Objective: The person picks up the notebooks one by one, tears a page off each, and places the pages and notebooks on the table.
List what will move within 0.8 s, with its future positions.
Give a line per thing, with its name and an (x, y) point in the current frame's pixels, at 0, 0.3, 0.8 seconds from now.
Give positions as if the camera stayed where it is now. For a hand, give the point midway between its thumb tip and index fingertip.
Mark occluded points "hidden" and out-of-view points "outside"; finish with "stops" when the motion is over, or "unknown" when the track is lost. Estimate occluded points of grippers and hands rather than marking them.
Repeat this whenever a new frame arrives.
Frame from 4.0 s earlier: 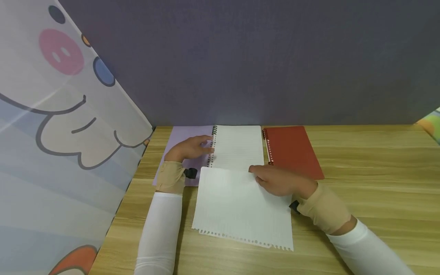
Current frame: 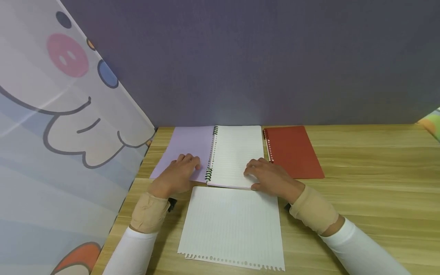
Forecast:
left hand: (187, 176) (167, 165) (161, 153)

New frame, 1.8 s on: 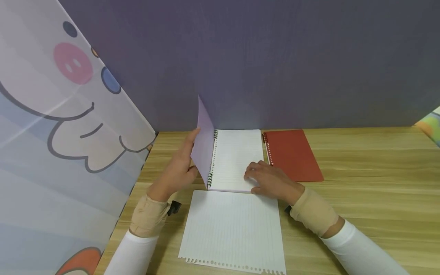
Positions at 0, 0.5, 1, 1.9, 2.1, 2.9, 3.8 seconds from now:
purple spiral notebook: (227, 157) (236, 159) stops
left hand: (192, 149) (213, 158) (225, 175) (229, 182) (228, 182) (227, 181) (242, 183)
right hand: (250, 189) (250, 189) (248, 185) (269, 196) (281, 184) (305, 176) (306, 177)

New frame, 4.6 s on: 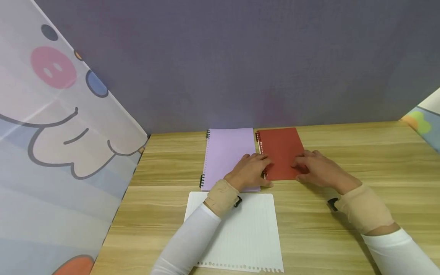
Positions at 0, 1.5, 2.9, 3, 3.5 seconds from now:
red spiral notebook: (283, 154) (284, 152) (280, 149) (279, 149) (274, 149)

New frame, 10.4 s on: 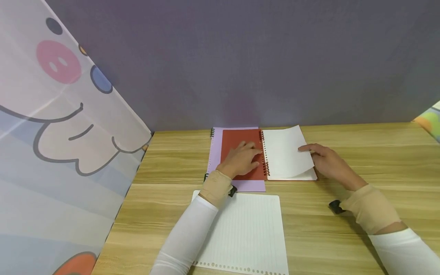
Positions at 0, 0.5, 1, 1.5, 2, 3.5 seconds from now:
left hand: (262, 159) (260, 157) (260, 158) (262, 158) (262, 157) (264, 143)
right hand: (311, 152) (303, 143) (307, 137) (296, 145) stops

